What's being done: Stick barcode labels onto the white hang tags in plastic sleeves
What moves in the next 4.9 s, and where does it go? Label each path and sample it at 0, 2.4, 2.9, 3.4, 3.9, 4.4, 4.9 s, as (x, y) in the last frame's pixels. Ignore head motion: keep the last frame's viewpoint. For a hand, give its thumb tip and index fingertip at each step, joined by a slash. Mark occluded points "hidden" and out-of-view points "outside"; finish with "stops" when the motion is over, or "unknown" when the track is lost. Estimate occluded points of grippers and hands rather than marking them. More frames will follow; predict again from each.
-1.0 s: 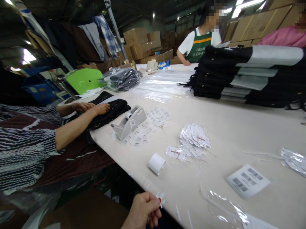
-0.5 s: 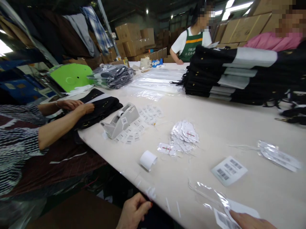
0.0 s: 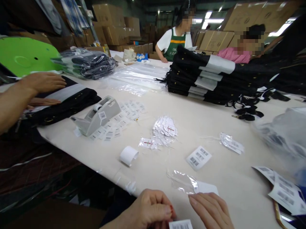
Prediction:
white hang tag in plastic sleeve: (203, 189) hidden (204, 189) (203, 189) (205, 189) (197, 186) (208, 190)
barcode sticker: (181, 225) (211, 195) (209, 193) (208, 193) (207, 193) (209, 193) (211, 192)
right hand: (192, 224)/(190, 201) (217, 190)/(219, 200) (213, 188)/(217, 197) (211, 187)/(216, 196) (215, 192)/(216, 191) (204, 198)/(199, 183) unknown

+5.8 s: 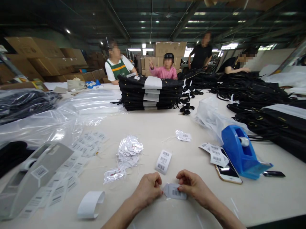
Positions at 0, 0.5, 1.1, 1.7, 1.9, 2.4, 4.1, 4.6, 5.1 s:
white hang tag in plastic sleeve: (175, 191) (167, 195) (164, 198) (183, 165) (180, 141) (180, 134) (181, 137) stops
white hang tag in plastic sleeve: hidden hidden hidden hidden hidden hidden (159, 188) (167, 187) (160, 199)
barcode sticker: (176, 192) (168, 194) (177, 179) (185, 164) hidden hidden hidden hidden hidden
left hand: (159, 194)/(160, 188) (163, 194)/(161, 187) (168, 195)/(163, 188) (155, 177)/(153, 184) (150, 161)/(149, 165) (132, 141)/(134, 143) (156, 191)/(155, 201) (163, 191)/(162, 201) (161, 191)/(161, 202)
right hand: (180, 189)/(178, 181) (172, 187)/(173, 182) (170, 192)/(171, 186) (183, 164)/(185, 162) (181, 141)/(185, 139) (181, 131)/(184, 131) unknown

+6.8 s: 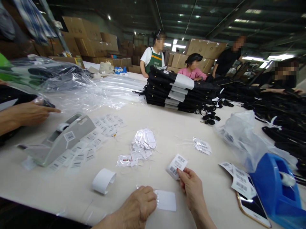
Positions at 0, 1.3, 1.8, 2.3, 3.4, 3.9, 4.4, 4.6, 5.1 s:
white hang tag in plastic sleeve: (164, 200) (146, 198) (146, 198) (146, 198) (146, 198) (146, 198) (163, 199) stops
barcode label sheet: (177, 167) (184, 212) (182, 210) (194, 207) (191, 171) stops
barcode sticker: hidden hidden hidden hidden outside (183, 203) (170, 200) (167, 201) (165, 201)
left hand: (151, 207)/(155, 213) (185, 217)/(189, 224) (187, 215)/(187, 224) (195, 215)/(201, 220) outside (177, 196)/(176, 197) (159, 209)/(159, 214) (155, 208)/(156, 215) (154, 207)/(156, 215)

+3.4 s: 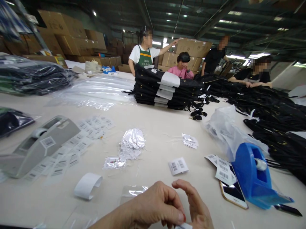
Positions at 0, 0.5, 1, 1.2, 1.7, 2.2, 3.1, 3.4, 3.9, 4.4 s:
white hang tag in plastic sleeve: (135, 194) (135, 194) (150, 196) (150, 196) (149, 196) (150, 197) (151, 196) (150, 196) (141, 196) (149, 197)
barcode sticker: (185, 226) (168, 197) (157, 196) (155, 198) (153, 197) (154, 198) (153, 197) (153, 198) (138, 198) hidden
left hand: (183, 223)/(183, 223) (162, 191)/(161, 193) (146, 206)/(146, 211) (142, 206)/(144, 212) (142, 205)/(144, 212) unknown

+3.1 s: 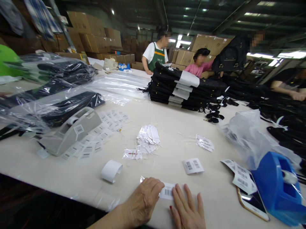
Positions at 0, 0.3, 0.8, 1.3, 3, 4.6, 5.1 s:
white hang tag in plastic sleeve: (165, 191) (164, 190) (155, 188) (163, 191) (210, 144) stops
barcode sticker: (168, 191) (167, 192) (154, 190) hidden hidden hidden hidden
left hand: (155, 196)/(164, 189) (153, 195)/(154, 185) (150, 195)/(153, 183) (164, 204)/(161, 189) (155, 135)/(152, 128) (173, 202)/(165, 208) (173, 197)/(167, 203)
right hand: (171, 207)/(171, 191) (172, 200)/(176, 186) (165, 200)/(167, 186) (172, 194)/(171, 186) unknown

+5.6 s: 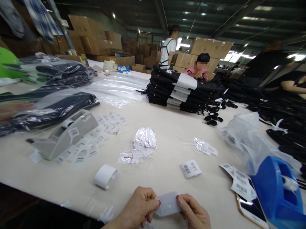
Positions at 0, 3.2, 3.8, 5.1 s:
white hang tag in plastic sleeve: (167, 204) (149, 192) (149, 192) (167, 196)
barcode label sheet: (190, 169) (188, 193) (185, 169) (185, 169)
barcode sticker: hidden hidden (204, 225) (181, 196)
left hand: (161, 200)/(157, 208) (185, 202)/(188, 207) (193, 189)/(196, 190) unknown

